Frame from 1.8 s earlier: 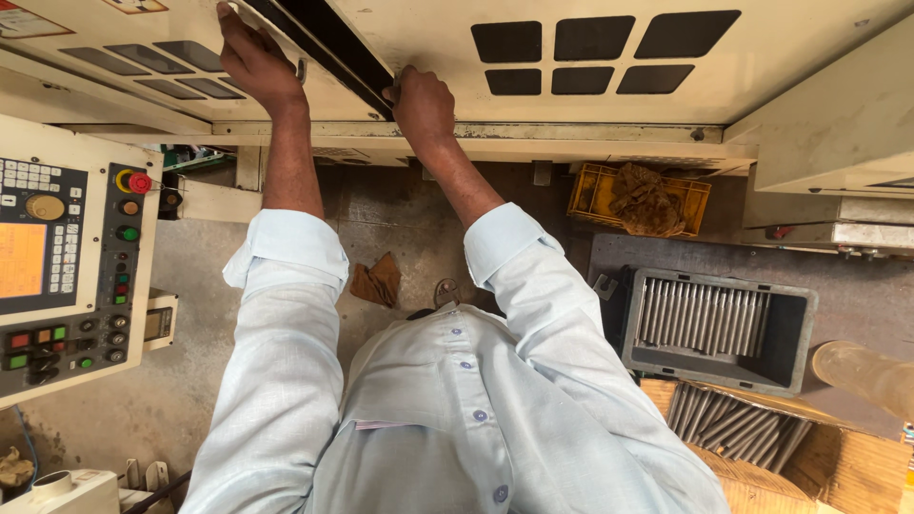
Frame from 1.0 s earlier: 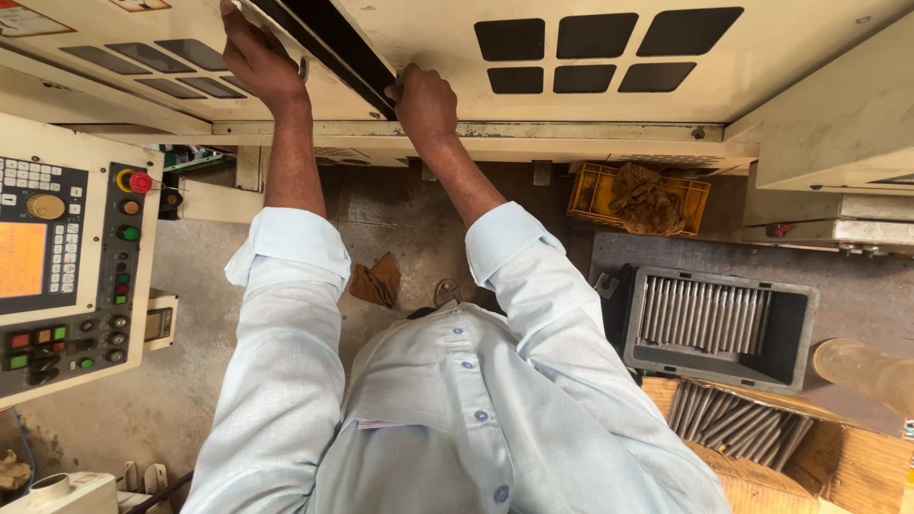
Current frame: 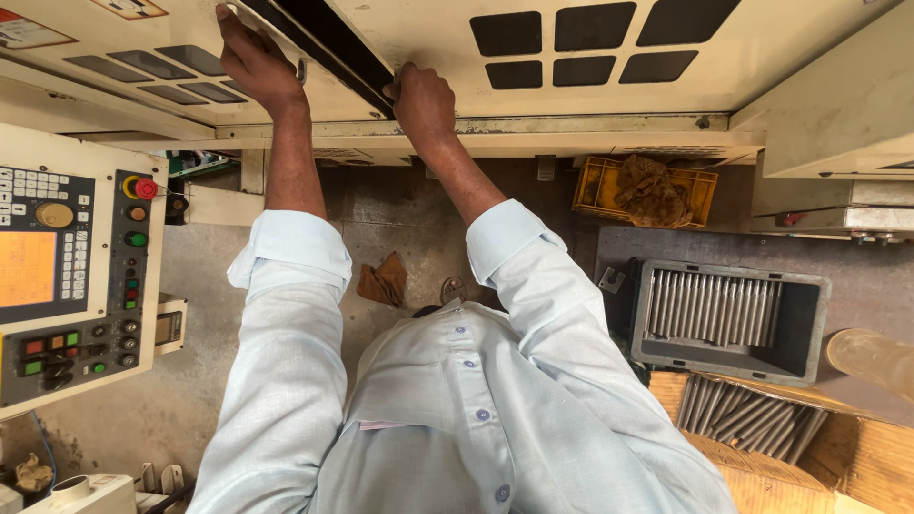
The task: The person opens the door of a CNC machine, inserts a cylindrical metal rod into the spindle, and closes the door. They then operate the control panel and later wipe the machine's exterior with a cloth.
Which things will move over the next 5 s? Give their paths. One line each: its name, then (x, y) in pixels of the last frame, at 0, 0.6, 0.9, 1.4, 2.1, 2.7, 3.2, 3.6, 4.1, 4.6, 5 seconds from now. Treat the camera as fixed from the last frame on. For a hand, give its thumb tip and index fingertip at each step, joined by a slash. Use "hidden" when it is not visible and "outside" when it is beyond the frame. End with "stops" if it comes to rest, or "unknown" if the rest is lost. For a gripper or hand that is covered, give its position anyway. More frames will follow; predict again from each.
left hand: outside/(257, 13) outside/(251, 25) outside/(251, 3) outside outside outside outside outside (192, 7)/outside (192, 8)/outside (187, 1)/outside

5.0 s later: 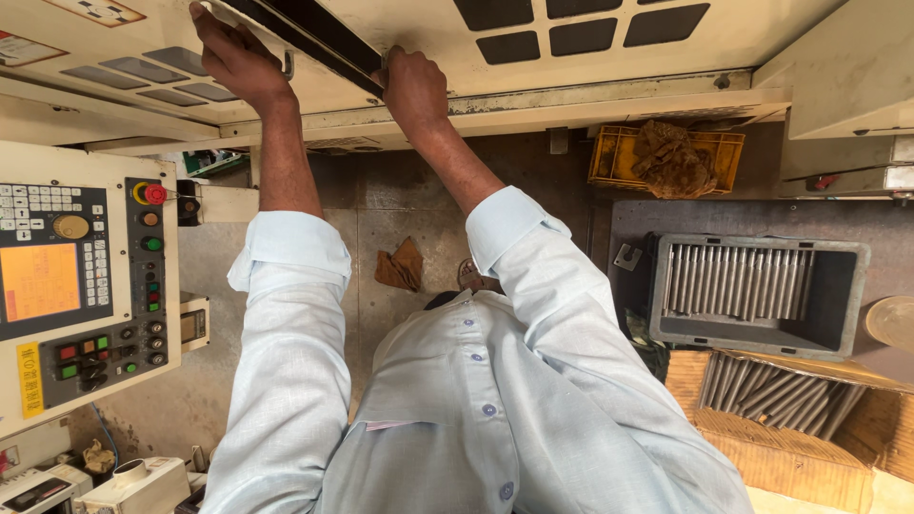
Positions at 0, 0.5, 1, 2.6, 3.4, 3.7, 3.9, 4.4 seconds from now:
cream sliding machine door with warning labels: (191, 70) (189, 67) (190, 70) hidden (87, 28) (97, 23) (102, 23) (127, 32)
right hand: (363, 59)/(385, 59) (360, 55)/(384, 54) (361, 59)/(385, 58) (261, 81)/(282, 84) (287, 55)/(297, 58) (308, 48)/(321, 53) stops

